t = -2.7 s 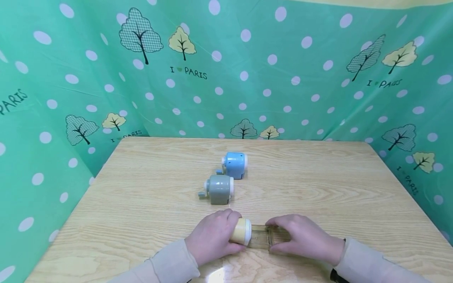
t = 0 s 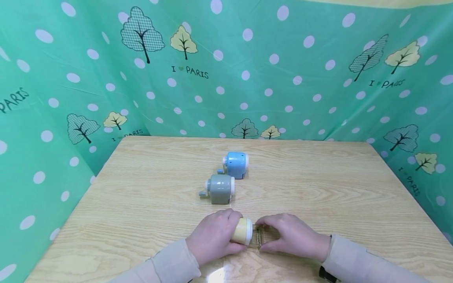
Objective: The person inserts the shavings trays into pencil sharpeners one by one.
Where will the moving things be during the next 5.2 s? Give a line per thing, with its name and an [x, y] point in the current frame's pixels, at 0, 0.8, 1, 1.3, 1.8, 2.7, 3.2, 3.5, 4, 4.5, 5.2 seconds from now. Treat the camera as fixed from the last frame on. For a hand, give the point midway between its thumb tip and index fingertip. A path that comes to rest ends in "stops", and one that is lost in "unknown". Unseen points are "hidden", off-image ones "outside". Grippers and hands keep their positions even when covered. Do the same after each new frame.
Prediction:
right hand: [255, 241] [251, 240] [250, 240] [250, 240] [249, 240] [248, 240] [246, 239] [246, 240] [245, 240] [243, 240] [241, 240]

